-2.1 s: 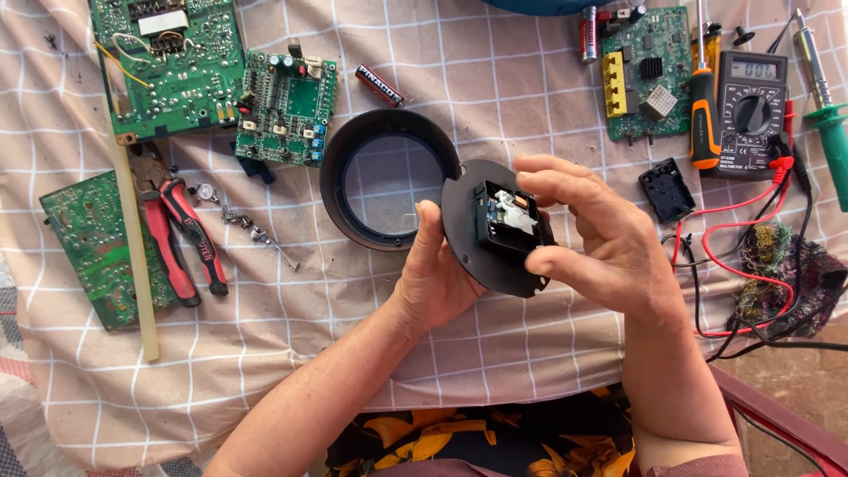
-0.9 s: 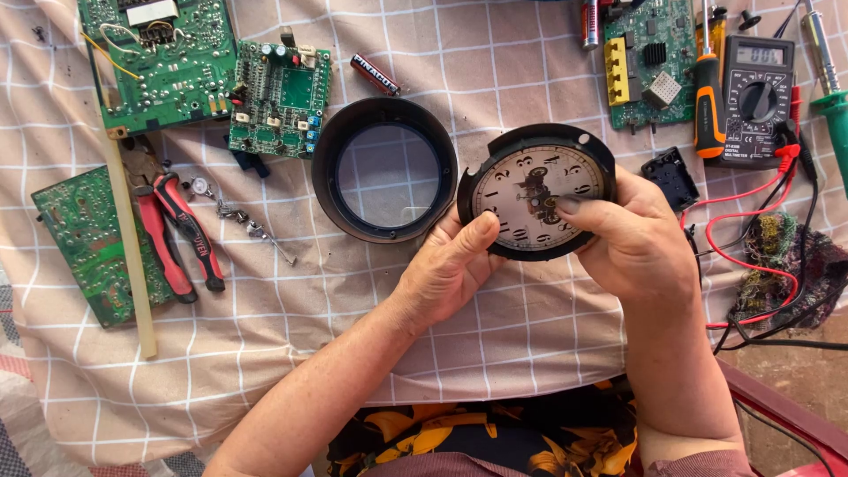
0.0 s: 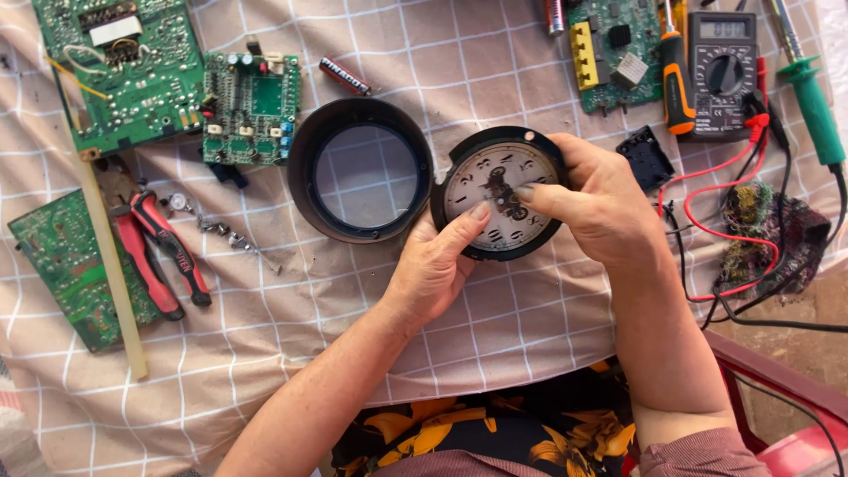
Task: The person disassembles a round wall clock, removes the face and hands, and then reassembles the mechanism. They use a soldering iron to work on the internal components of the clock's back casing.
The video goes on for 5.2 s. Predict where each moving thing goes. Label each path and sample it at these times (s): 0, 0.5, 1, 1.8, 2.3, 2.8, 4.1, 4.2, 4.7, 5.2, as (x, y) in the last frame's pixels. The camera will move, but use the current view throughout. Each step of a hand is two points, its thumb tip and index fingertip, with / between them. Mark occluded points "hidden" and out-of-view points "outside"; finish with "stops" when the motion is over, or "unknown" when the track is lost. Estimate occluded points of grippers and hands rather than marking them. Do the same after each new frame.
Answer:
round clock face with black backing: (502, 193) (485, 199) (488, 275) (520, 187) (541, 296) (529, 237) (492, 178) stops
thin black clock hand: (544, 155) (544, 155) (544, 155) (544, 155) (544, 155) hidden hidden (541, 152) (507, 170) (508, 169)
left hand: (488, 203)/(487, 182) (475, 214)/(470, 193) (475, 291)/(474, 264) (501, 199)/(507, 183) (517, 302)/(538, 263) (513, 247)/(514, 221) (483, 196)/(473, 166) (485, 196)/(473, 166) (490, 195)/(481, 168) (490, 193)/(480, 168)
right hand: (518, 196)/(517, 148) (599, 104)/(557, 102) (549, 116)/(537, 120) (579, 91)/(558, 102) (631, 73)/(615, 87) (546, 133)/(541, 119) (568, 150)/(578, 113) (551, 169)/(554, 144) (531, 183)/(517, 173) (517, 181)/(516, 155)

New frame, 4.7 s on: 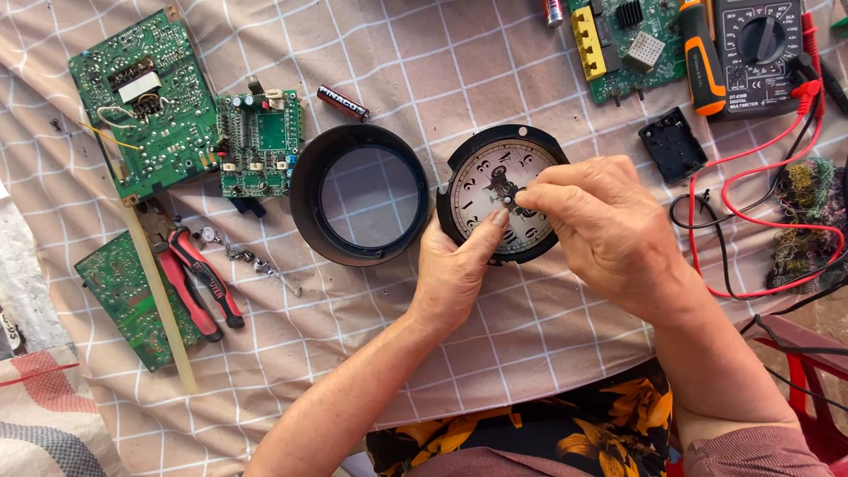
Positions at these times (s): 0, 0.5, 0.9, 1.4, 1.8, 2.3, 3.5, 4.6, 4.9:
round clock face with black backing: (506, 195) (507, 196) (509, 197) (514, 201) (514, 205) (516, 206) stops
left hand: (503, 215)/(493, 185) (503, 214)/(492, 186) (503, 215)/(491, 187) (507, 217)/(495, 194) (511, 221)/(498, 194) (515, 222)/(500, 193) stops
right hand: (542, 206)/(524, 198) (527, 203)/(523, 178) (530, 201)/(522, 185) (532, 202)/(523, 189) (526, 199)/(524, 188) (530, 198)/(526, 187) (521, 201)/(533, 135) (533, 213)/(535, 136) (534, 213)/(532, 137)

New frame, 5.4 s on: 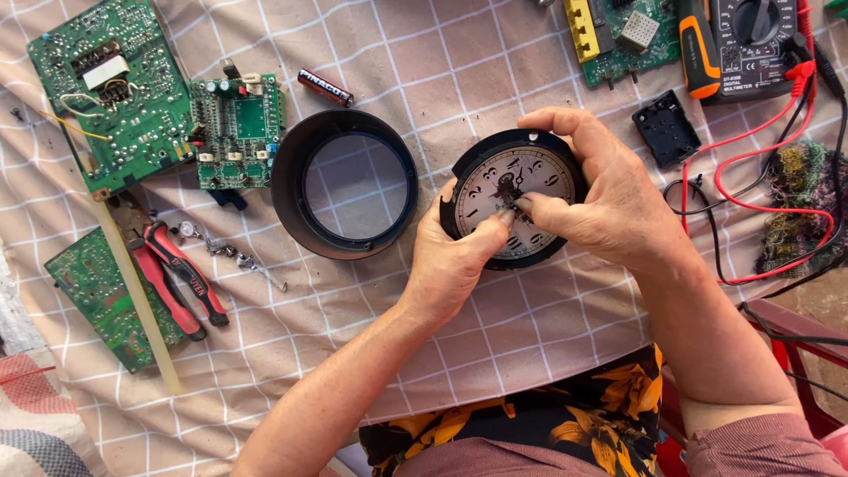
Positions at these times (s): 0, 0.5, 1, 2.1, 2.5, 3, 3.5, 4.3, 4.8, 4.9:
right hand: (532, 204)/(524, 124) (537, 206)/(527, 129) (540, 208)/(523, 125) (539, 207)/(528, 132) (538, 208)/(527, 133) (542, 208)/(526, 138) (547, 211)/(524, 130) (546, 214)/(526, 137) (539, 208)/(526, 136) (541, 209)/(527, 138)

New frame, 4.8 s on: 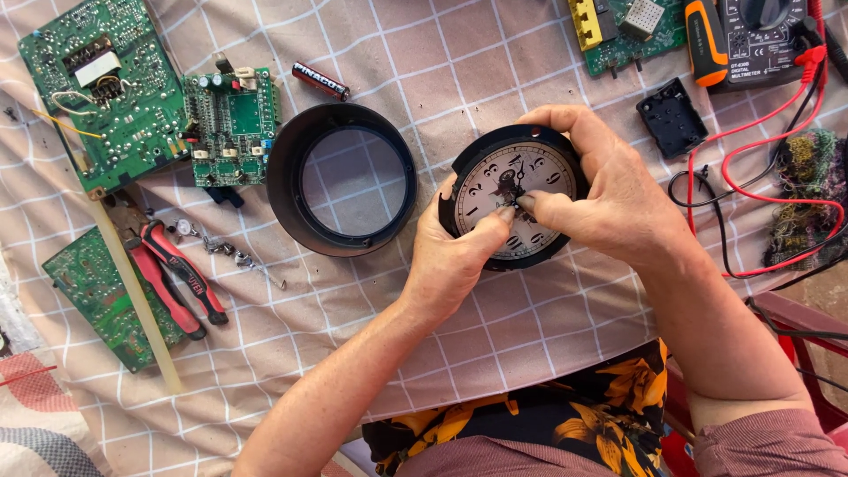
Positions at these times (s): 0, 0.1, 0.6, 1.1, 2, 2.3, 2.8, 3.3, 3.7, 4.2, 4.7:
round clock face with black backing: (513, 197) (515, 199) (514, 197) (512, 198) (511, 198) (509, 198) (510, 198) (496, 190) (498, 190) (491, 178) (495, 182)
thin black clock hand: (518, 180) (520, 183) (518, 181) (516, 182) (516, 182) (515, 179) (515, 181) (501, 170) (491, 161) stops
left hand: (509, 211)/(497, 174) (509, 214)/(499, 176) (510, 214)/(497, 174) (508, 215)/(496, 171) (508, 213)/(498, 175) (508, 212)/(495, 172) (508, 215)/(495, 171) (489, 204)/(490, 178) (458, 198)/(477, 184) (447, 178)/(480, 167) (450, 182)/(477, 168)
right hand: (538, 200)/(524, 126) (540, 201)/(525, 129) (537, 200)/(523, 127) (543, 206)/(522, 128) (537, 204)/(521, 132) (537, 199)/(519, 129) (539, 208)/(520, 129) (537, 158)/(555, 100) (716, 61)/(725, 47) (666, 36)/(665, 34) (621, 61)/(627, 58)

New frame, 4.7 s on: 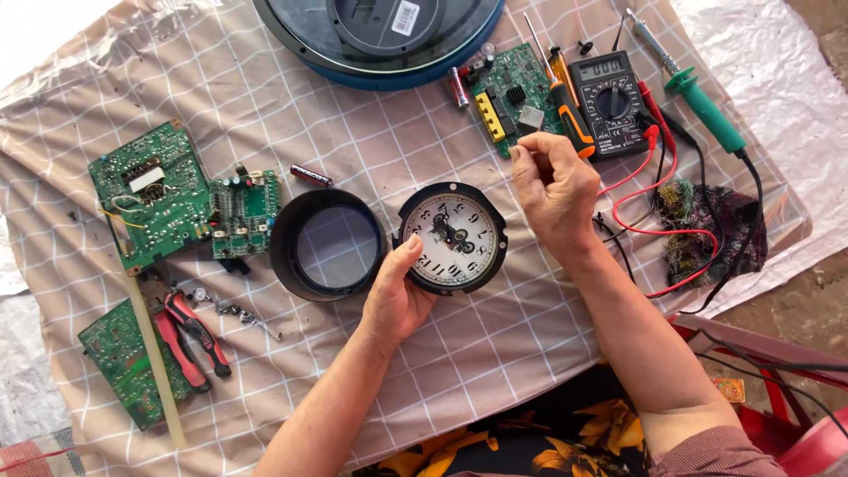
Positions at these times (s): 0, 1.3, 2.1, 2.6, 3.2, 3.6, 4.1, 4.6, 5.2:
orange and black screwdriver: (559, 95) (559, 95) (559, 95) (583, 89) (681, 86) (646, 69) (655, 74) (677, 87) (639, 89)
right hand: (518, 148)/(521, 146) (485, 134)/(506, 118) (619, 75)/(624, 83) (592, 119)/(600, 104) (736, 87)/(749, 71) (601, 86)/(616, 88) (624, 78)/(638, 73) (648, 87)/(649, 89) (599, 93)/(610, 94)

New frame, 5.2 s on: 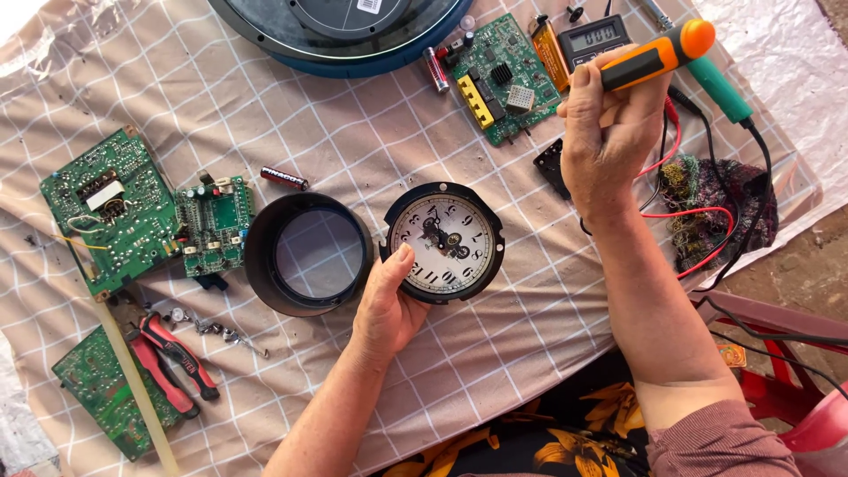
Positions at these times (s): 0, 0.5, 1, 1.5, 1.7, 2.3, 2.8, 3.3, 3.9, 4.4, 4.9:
round clock face with black backing: (443, 242) (445, 245) (444, 246) (441, 245) (441, 244) (439, 245) (438, 244) (438, 241) (440, 240) (443, 230) (435, 209)
thin black clock hand: (436, 221) (438, 223) (436, 225) (434, 223) (434, 223) (430, 222) (431, 222) (431, 219) (432, 218) (428, 206) (424, 193)
orange and black screwdriver: (633, 66) (627, 75) (670, 55) (654, 55) (651, 55) (695, 42) (603, 55) (578, 67) (548, 89) stops
green-handled soldering iron: (702, 70) (702, 70) (702, 70) (702, 70) (702, 70) (702, 70) (702, 70) (702, 70) (711, 37) (703, 38) (752, 28)
left hand: (410, 251)/(430, 230) (411, 251)/(432, 233) (412, 255)/(428, 233) (408, 254)/(428, 234) (408, 254)/(425, 233) (404, 253)/(420, 234) (406, 252)/(423, 231) (406, 250)/(423, 229) (409, 247)/(426, 226) (418, 248)/(430, 233) (413, 239)/(415, 216)
right hand: (587, 71)/(600, 71) (580, 81)/(592, 76) (621, 56)/(636, 61) (606, 61)/(622, 59) (604, 62)/(621, 58) (685, 24)/(687, 18) (588, 57)/(612, 34) (581, 84)/(594, 66) (707, 46)/(718, 32) (715, 64)/(731, 24) (689, 37)/(700, 17)

